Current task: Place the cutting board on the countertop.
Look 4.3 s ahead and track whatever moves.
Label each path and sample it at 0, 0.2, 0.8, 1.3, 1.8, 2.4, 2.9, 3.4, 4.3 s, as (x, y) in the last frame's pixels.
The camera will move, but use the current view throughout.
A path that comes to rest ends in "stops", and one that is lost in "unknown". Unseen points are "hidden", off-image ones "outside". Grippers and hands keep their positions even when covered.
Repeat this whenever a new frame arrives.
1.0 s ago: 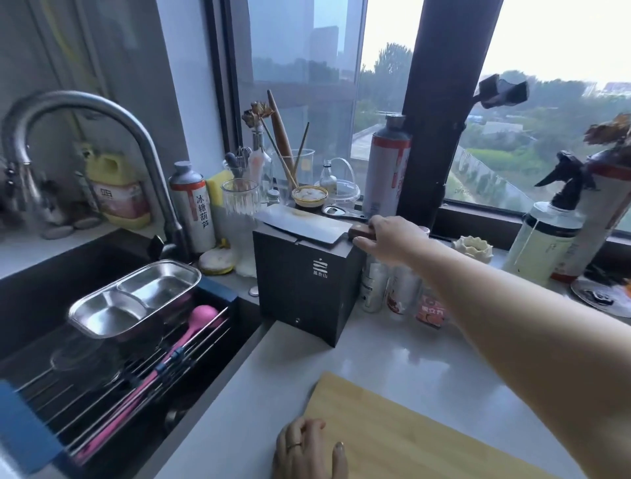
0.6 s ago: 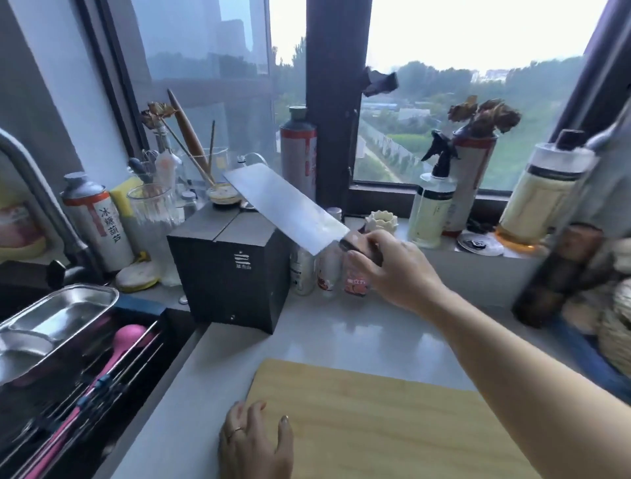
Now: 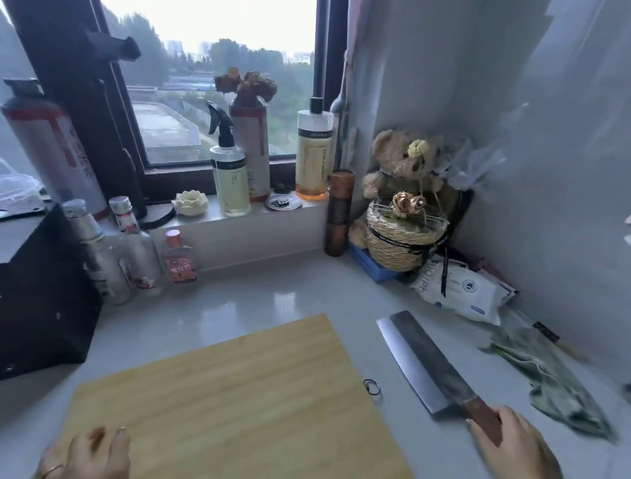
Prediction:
cleaver with wooden handle: (230, 294) (280, 318) (411, 377) (411, 377) (411, 377) hidden hidden hidden hidden
green dishcloth: (547, 375) (547, 375) (547, 375) (464, 409) (304, 475) hidden hidden hidden hidden

